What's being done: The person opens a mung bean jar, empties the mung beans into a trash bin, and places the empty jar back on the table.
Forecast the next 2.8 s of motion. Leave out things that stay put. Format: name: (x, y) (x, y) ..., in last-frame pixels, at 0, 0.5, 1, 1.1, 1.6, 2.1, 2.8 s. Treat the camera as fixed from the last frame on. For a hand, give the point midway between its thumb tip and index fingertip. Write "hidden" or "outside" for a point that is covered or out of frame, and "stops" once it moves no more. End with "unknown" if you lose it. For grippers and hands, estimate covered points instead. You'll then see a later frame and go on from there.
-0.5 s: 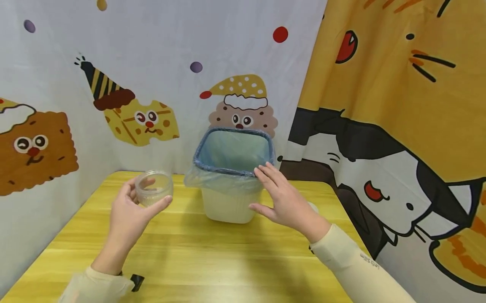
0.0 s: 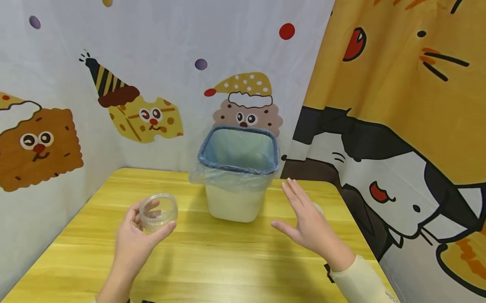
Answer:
clear plastic jar: (159, 214) (192, 227) (203, 234) (204, 235) (207, 238) (206, 238) (224, 237)
left hand: (165, 211) (197, 228) (207, 238) (208, 239) (209, 242) (209, 241) (228, 241)
right hand: (279, 205) (291, 223) (286, 238) (284, 242) (280, 255) stops

